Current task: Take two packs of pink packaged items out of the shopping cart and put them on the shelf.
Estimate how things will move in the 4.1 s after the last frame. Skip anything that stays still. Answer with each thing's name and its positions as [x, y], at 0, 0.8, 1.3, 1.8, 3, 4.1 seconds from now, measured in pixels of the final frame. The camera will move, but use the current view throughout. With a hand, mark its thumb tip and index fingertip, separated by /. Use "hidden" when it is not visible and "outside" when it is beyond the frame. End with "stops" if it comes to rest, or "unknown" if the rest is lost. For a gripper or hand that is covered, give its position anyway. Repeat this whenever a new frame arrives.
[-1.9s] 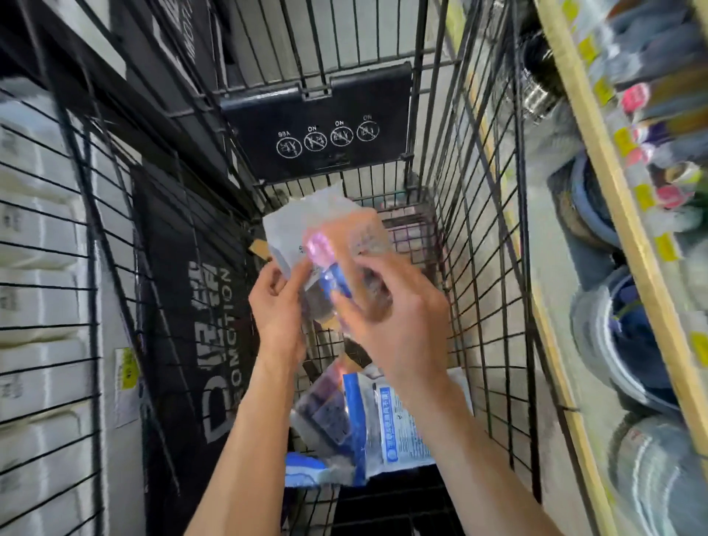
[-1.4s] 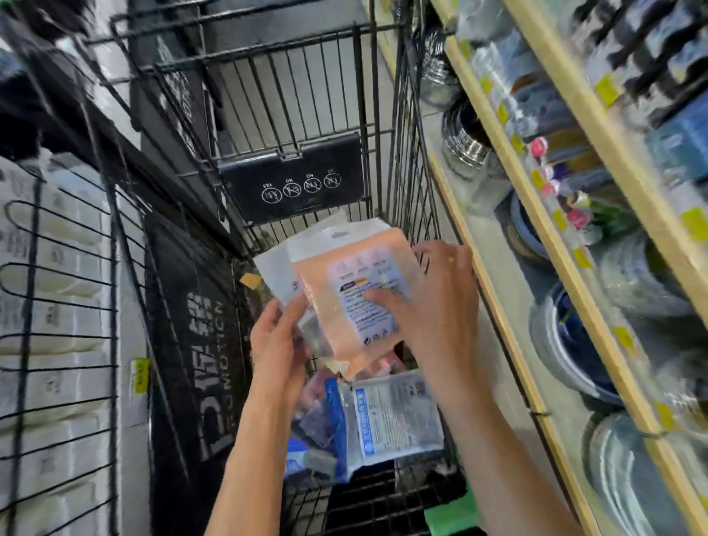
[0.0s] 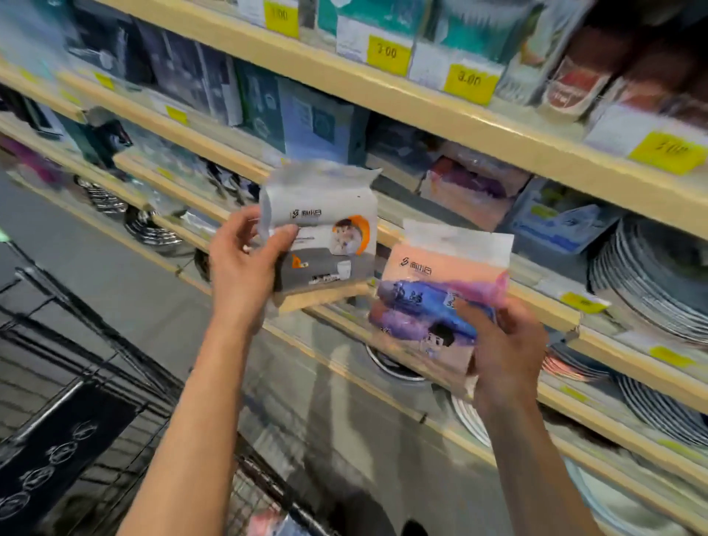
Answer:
white and grey garbage bag pack: [321, 234] [407, 166] [379, 156] [400, 204] hidden hidden
peach pack with blue and purple rolls: [440, 304] [483, 230] [430, 178] [419, 158] [380, 161] hidden
left hand: [296, 228]/[285, 216] [375, 153]/[371, 152] [357, 153]/[357, 167] [391, 157]/[374, 142] [337, 154]/[330, 159] outside
right hand: [455, 300]/[464, 292] [488, 255]/[502, 239] [450, 186]/[462, 189] [445, 155]/[460, 165] [399, 185]/[420, 194] [199, 528]/outside

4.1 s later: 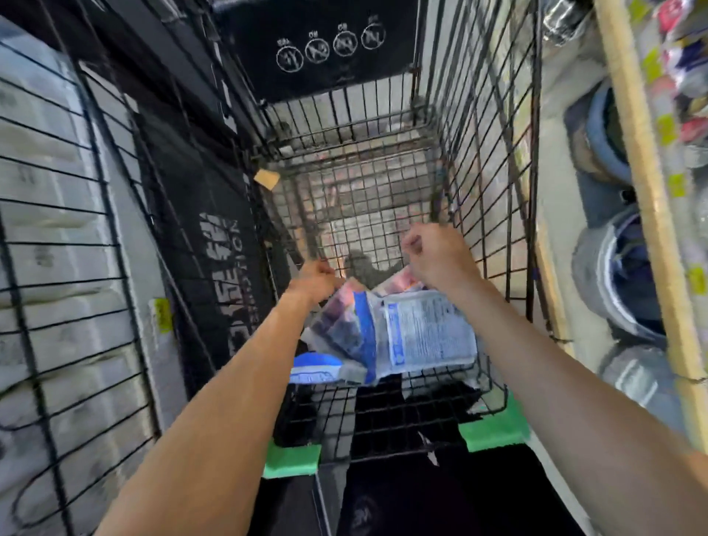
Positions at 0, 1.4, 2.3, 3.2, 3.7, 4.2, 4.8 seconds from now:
white and pink garbage bag pack: [400, 284] [389, 233] [388, 233] [383, 211] [364, 238] [379, 243] [420, 152]
white and pink garbage bag pack: [340, 318] [357, 310] [328, 243] [353, 226] [340, 257] [326, 237] [299, 151]
left hand: [343, 287]/[335, 285] [343, 319]/[331, 308] [337, 263]/[326, 247] [347, 222]/[350, 186] [345, 234]/[351, 230] [325, 233]/[334, 218] [300, 153]/[307, 137]
right hand: [409, 250]/[400, 254] [400, 227]/[406, 214] [408, 238]/[415, 230] [403, 223]/[395, 218] [359, 228]/[367, 216] [396, 221]/[390, 220] [456, 164]/[467, 146]

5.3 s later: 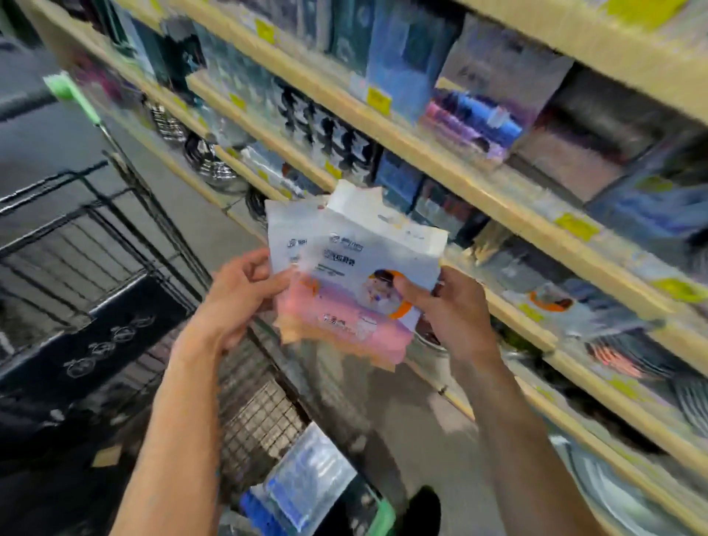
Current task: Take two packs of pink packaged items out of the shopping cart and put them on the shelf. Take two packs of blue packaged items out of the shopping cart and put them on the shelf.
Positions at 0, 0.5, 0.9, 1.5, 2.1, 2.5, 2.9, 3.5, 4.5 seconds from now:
white and pink garbage bag pack: [363, 276] [629, 211] [639, 182] [618, 158] [611, 147] [616, 149] stops
white and pink garbage bag pack: [292, 254] [557, 158] [590, 120] [561, 111] hidden hidden hidden hidden hidden
blue and white pack of grey rolls: outside outside outside outside outside outside outside outside [217, 529]
blue and white pack of grey rolls: [301, 484] [301, 484] [301, 484] [301, 484] [301, 484] [301, 484] [301, 484] [296, 468] [255, 477]
left hand: [294, 277]/[300, 260] [539, 182]/[543, 170] [559, 138]/[563, 138] [541, 167]/[547, 134] [514, 171]/[509, 154] [429, 206]/[429, 198] [227, 326]/[232, 326] outside [225, 534]/outside
right hand: [396, 280]/[401, 269] [657, 226]/[653, 231] [675, 181]/[669, 201] [661, 157]/[688, 163] [673, 159]/[692, 174] [479, 221]/[482, 236] [256, 321]/[263, 333] [289, 512]/[274, 487] [239, 491]/[248, 465]

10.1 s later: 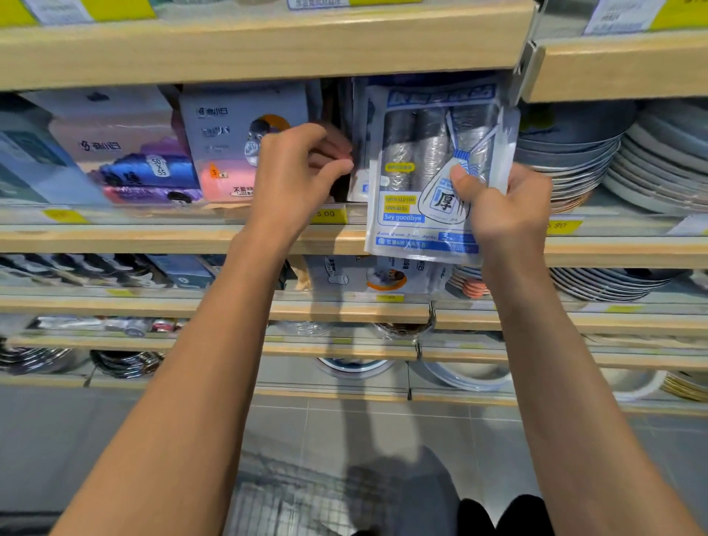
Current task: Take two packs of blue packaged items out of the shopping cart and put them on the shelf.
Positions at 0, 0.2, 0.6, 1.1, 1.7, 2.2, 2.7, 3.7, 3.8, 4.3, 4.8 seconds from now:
white and pink garbage bag pack: [238, 140] [238, 140] [238, 140] [238, 140] [238, 140] [238, 140] [238, 140] [270, 141] [271, 141] [282, 146] [278, 146]
blue and white pack of grey rolls: [438, 168] [427, 157] [410, 150] [394, 145] [392, 141] [383, 141] [395, 144] stops
left hand: [348, 166]/[347, 157] [353, 163]/[343, 158] [395, 186]/[356, 152] [386, 161]/[349, 152] [345, 175]/[336, 159] [343, 192]/[333, 169] [302, 176]/[293, 166] [225, 185]/[198, 156] [229, 186]/[206, 165] [217, 163]/[205, 172] [191, 181]/[187, 190]
right hand: [447, 168]/[446, 182] [443, 157]/[439, 166] [440, 123]/[465, 157] [406, 199]/[446, 151] [419, 168]/[446, 178] [410, 178]/[439, 167] [384, 196]/[407, 177] [308, 185]/[329, 163] [291, 181]/[322, 170] [306, 166]/[331, 184] [292, 178]/[307, 179]

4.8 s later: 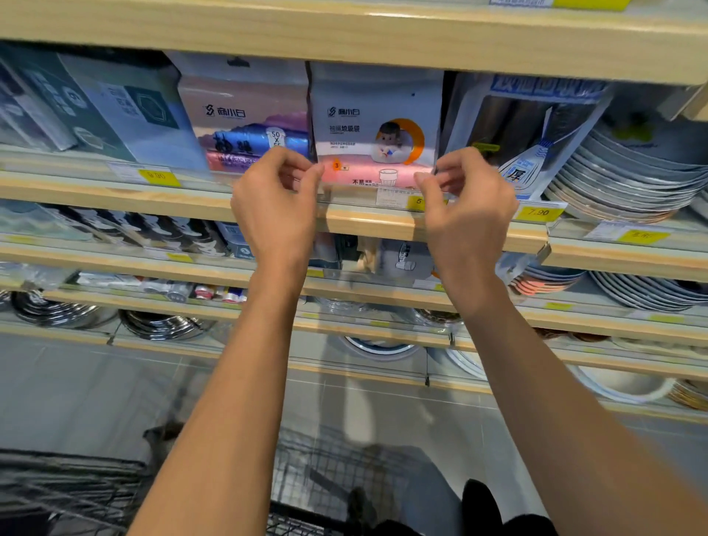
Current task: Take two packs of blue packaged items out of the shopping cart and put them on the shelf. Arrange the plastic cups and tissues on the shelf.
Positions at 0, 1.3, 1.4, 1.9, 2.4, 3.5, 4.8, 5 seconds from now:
peach pack with blue and purple rolls: [246, 115] [253, 118] [251, 119] [183, 118] hidden hidden hidden hidden
white and pink garbage bag pack: [376, 128] [408, 151] [408, 151] [408, 151] hidden hidden hidden hidden
black wire shopping cart: [77, 495] [77, 495] [77, 495] [77, 495] outside outside outside outside
left hand: [320, 158]/[312, 167] [253, 147]/[198, 125] [251, 146]/[199, 122] [69, 239]/[60, 241] outside outside outside outside
right hand: [425, 166]/[435, 168] [301, 143]/[313, 135] [302, 144]/[309, 139] [67, 258]/[74, 260] outside outside outside outside

